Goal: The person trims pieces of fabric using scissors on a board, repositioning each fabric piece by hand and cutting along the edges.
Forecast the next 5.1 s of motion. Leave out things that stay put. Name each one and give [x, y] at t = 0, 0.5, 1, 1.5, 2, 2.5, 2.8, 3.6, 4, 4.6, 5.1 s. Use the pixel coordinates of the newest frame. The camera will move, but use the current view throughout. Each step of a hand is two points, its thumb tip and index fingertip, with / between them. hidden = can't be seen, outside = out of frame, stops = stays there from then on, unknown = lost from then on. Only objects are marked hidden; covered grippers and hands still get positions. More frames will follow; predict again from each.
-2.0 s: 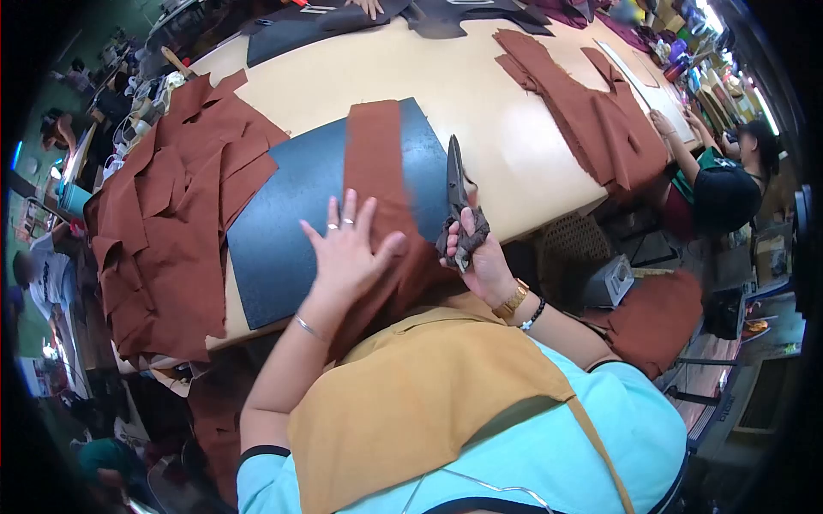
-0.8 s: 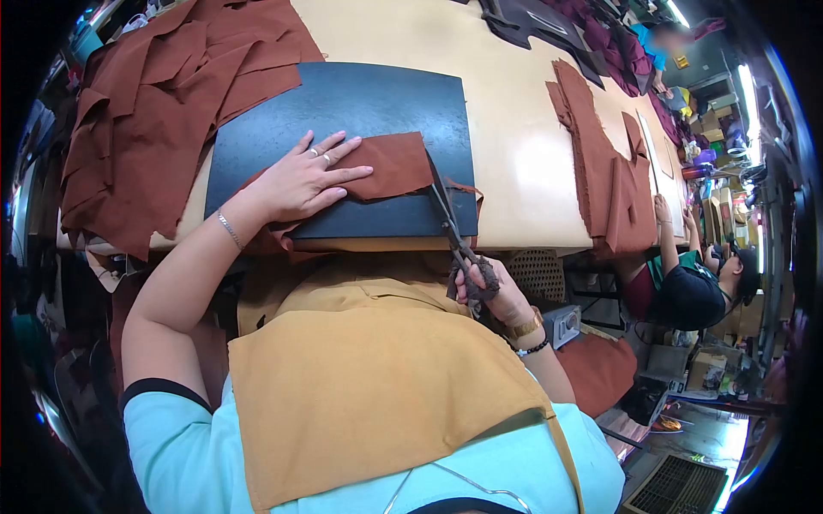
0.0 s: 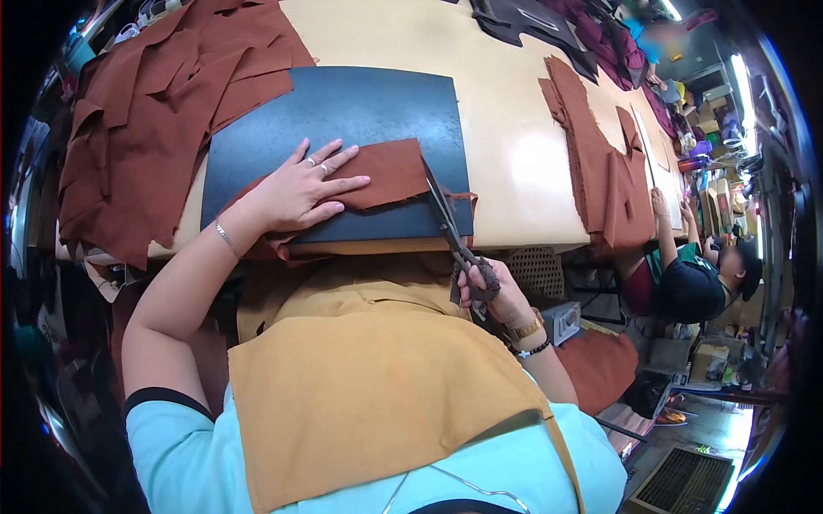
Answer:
large metal scissors with wrapped handles: [453, 234] [456, 239] [454, 237] [451, 231] [449, 227] [533, 194] [550, 176] [551, 194] stops
rust-brown fabric panel: [341, 190] [344, 189] [348, 191] [353, 194] [380, 193] [354, 164] [378, 174] [345, 165] [126, 89] [143, 105] [143, 105]
right hand: [467, 268]/[465, 282] [469, 273]/[468, 285] [469, 265]/[466, 279] [466, 256]/[461, 270] [467, 252]/[462, 260] [535, 223]/[532, 227] [535, 202]/[546, 188] [486, 304]/[491, 301] [544, 346]/[555, 343] [579, 382]/[576, 385] [560, 382]/[567, 386]

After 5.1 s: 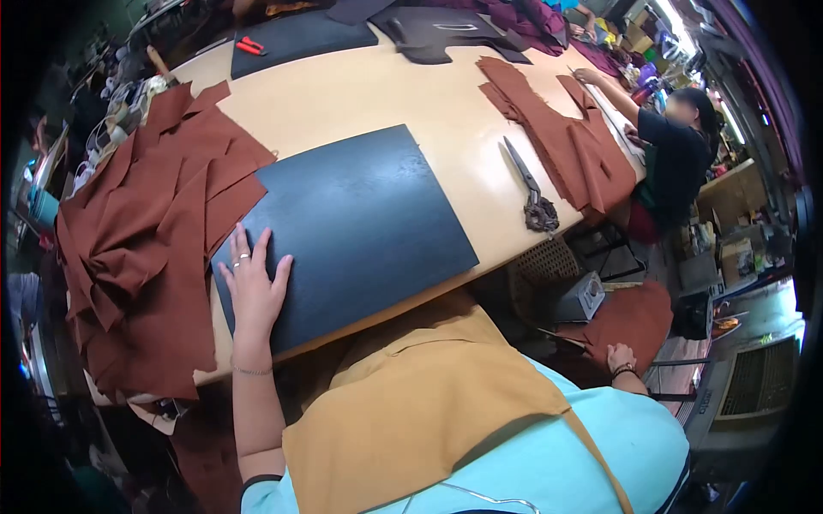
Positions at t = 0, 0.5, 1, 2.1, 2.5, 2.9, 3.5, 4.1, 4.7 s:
rust-brown fabric panel: [630, 324] [627, 327] [626, 328] [625, 321] [470, 99] [333, 210] [290, 215] [346, 267] [252, 223]
right hand: [606, 349]/[614, 350] [600, 355]/[608, 356] [615, 335]/[615, 340] [680, 286]/[674, 283] [405, 241]/[399, 244] [392, 308]/[387, 269] [418, 228]/[406, 215] [509, 182]/[499, 172] [523, 211]/[528, 200]

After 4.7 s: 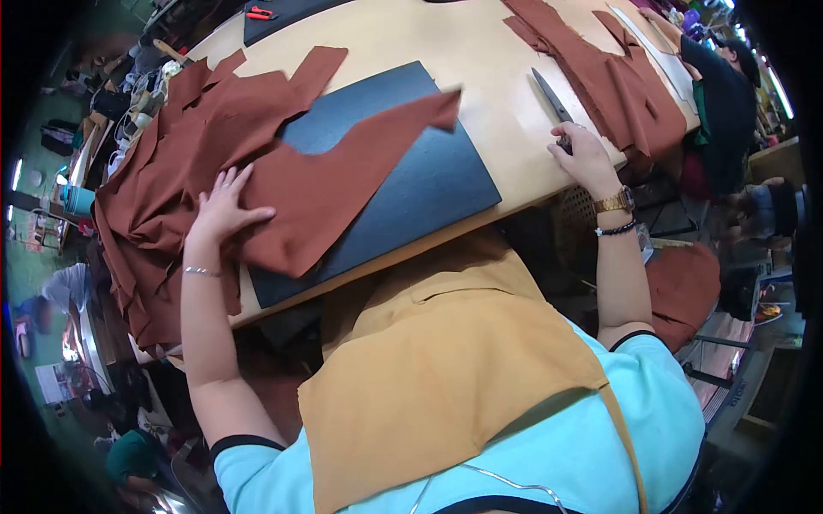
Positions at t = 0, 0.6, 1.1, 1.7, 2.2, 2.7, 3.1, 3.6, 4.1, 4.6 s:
large metal scissors with wrapped handles: [559, 113] [569, 126] [505, 222] [484, 215] [486, 219] [491, 219] [488, 217] [485, 210] [501, 163] [520, 122]
rust-brown fabric panel: [264, 173] [249, 190] [244, 183] [244, 190] [246, 189] stops
left hand: [271, 217]/[249, 166] [405, 183]/[400, 150] [382, 180]/[379, 148] [392, 214]/[388, 173] unknown
right hand: [553, 146]/[558, 133] [581, 159]/[589, 153] [537, 238]/[532, 253] [496, 231]/[497, 243] [488, 238]/[498, 246] [499, 234]/[504, 247] [501, 237]/[506, 250] [493, 229]/[499, 242] [511, 192]/[511, 196] [615, 416]/[560, 404]

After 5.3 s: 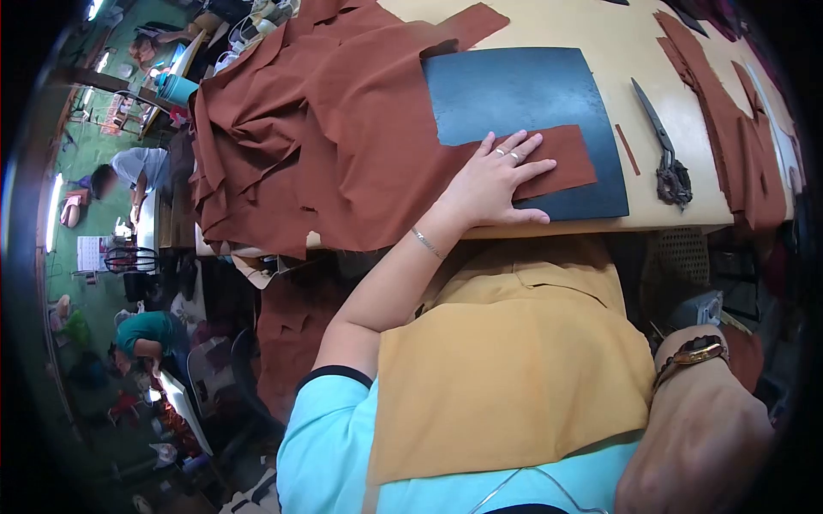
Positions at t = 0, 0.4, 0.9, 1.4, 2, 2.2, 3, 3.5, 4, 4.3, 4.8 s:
large metal scissors with wrapped handles: [666, 148] [666, 148] [666, 148] [665, 145] [666, 146] [666, 146] [625, 203] [578, 208] [568, 208] stops
rust-brown fabric panel: [379, 116] [379, 116] [379, 116] [398, 118] [433, 51] [425, 38] [427, 67] [449, 80] stops
left hand: [546, 225]/[552, 162] [545, 226]/[549, 163] [551, 232]/[559, 164] [450, 99]/[408, 75] [485, 33]/[455, 3] [466, 108]/[447, 63] [495, 185]/[500, 167] [498, 192]/[475, 134] unknown

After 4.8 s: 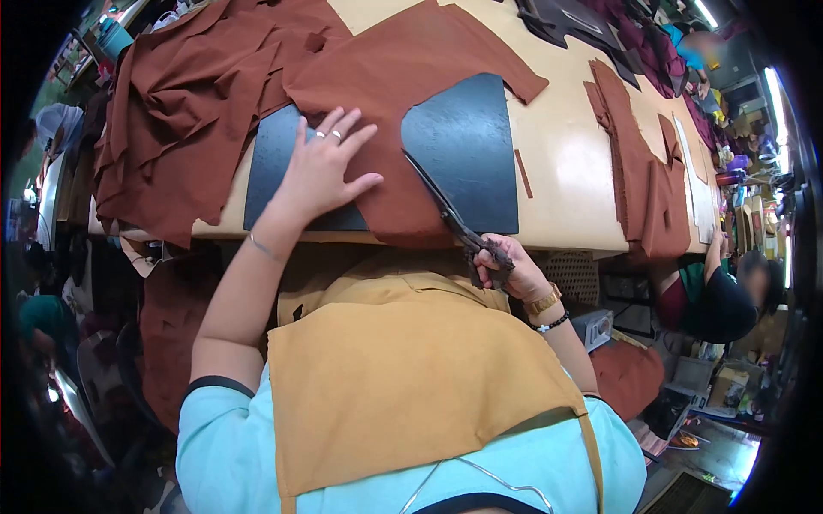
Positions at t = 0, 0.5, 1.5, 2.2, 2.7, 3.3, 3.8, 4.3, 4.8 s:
rust-brown fabric panel: [365, 87] [367, 90] [391, 88] [386, 103] [391, 105] [384, 106] [377, 112] [382, 117] [380, 121]
left hand: [376, 185]/[369, 131] [379, 192]/[369, 133] [383, 151]/[387, 103] [390, 177]/[384, 112] [400, 179]/[387, 117] [393, 171]/[388, 106] [408, 184]/[388, 117] [420, 182]/[399, 119] [412, 171]/[407, 103]
right hand: [478, 255]/[478, 259] [472, 251]/[472, 255] [472, 256]/[473, 261] [473, 250]/[472, 259] [481, 255]/[476, 266] [476, 246]/[472, 263] [477, 250]/[472, 267] [483, 254]/[477, 268] [480, 238]/[472, 256]

